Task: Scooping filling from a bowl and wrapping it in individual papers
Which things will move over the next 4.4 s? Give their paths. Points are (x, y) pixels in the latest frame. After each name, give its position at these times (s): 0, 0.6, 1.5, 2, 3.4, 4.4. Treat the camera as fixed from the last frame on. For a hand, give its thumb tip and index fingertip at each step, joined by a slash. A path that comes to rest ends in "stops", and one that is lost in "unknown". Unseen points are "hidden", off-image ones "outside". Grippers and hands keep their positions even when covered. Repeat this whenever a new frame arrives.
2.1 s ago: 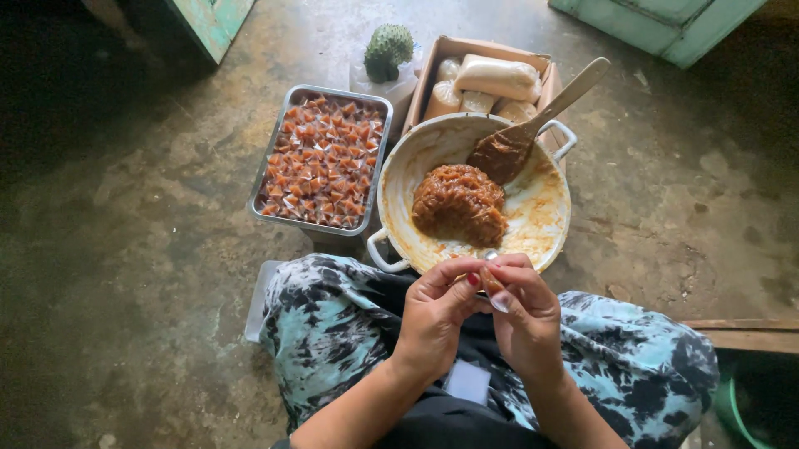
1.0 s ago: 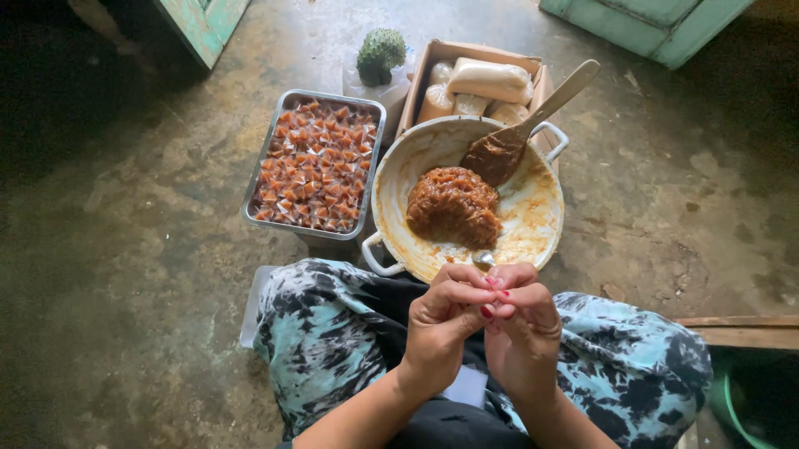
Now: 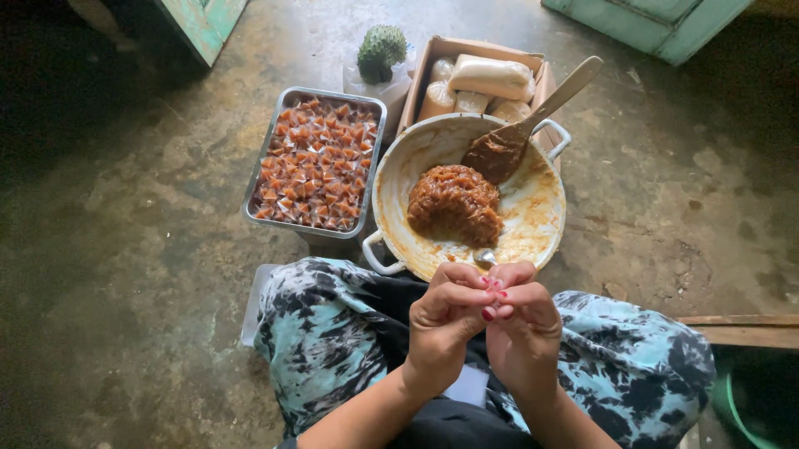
small brown sweet in clear wrapper: (494, 293) (488, 281) (479, 272) (473, 276) (504, 298) (487, 286)
left hand: (496, 314)/(488, 304) (472, 282)/(485, 273) (469, 270)/(471, 264) (464, 272)/(464, 274) (498, 315)/(498, 302) (480, 297)/(481, 290)
right hand: (502, 312)/(503, 304) (527, 286)/(507, 269) (489, 272)/(489, 270) (488, 275)/(488, 279) (515, 322)/(514, 310) (497, 303)/(494, 293)

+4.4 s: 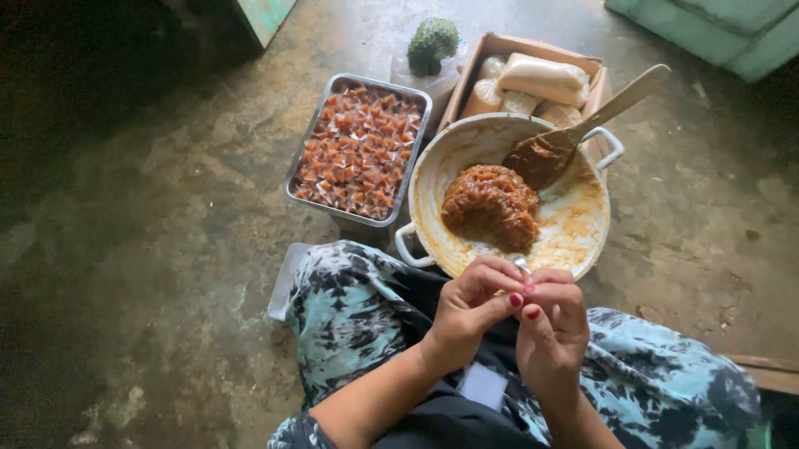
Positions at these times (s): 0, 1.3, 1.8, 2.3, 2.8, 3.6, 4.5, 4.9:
small metal spoon: (519, 263) (495, 226) (485, 223) (494, 227) (488, 232) (490, 236) (490, 236) (497, 236)
left hand: (517, 299)/(519, 293) (411, 177)/(412, 161) (422, 178)/(424, 165) (409, 185)/(412, 171) stops
right hand: (535, 308)/(532, 298) (509, 251)/(502, 237) (492, 245)/(487, 228) (501, 250)/(498, 231) (498, 254)/(490, 236) (501, 252)/(493, 239) (506, 252)/(495, 240) (511, 253)/(500, 243)

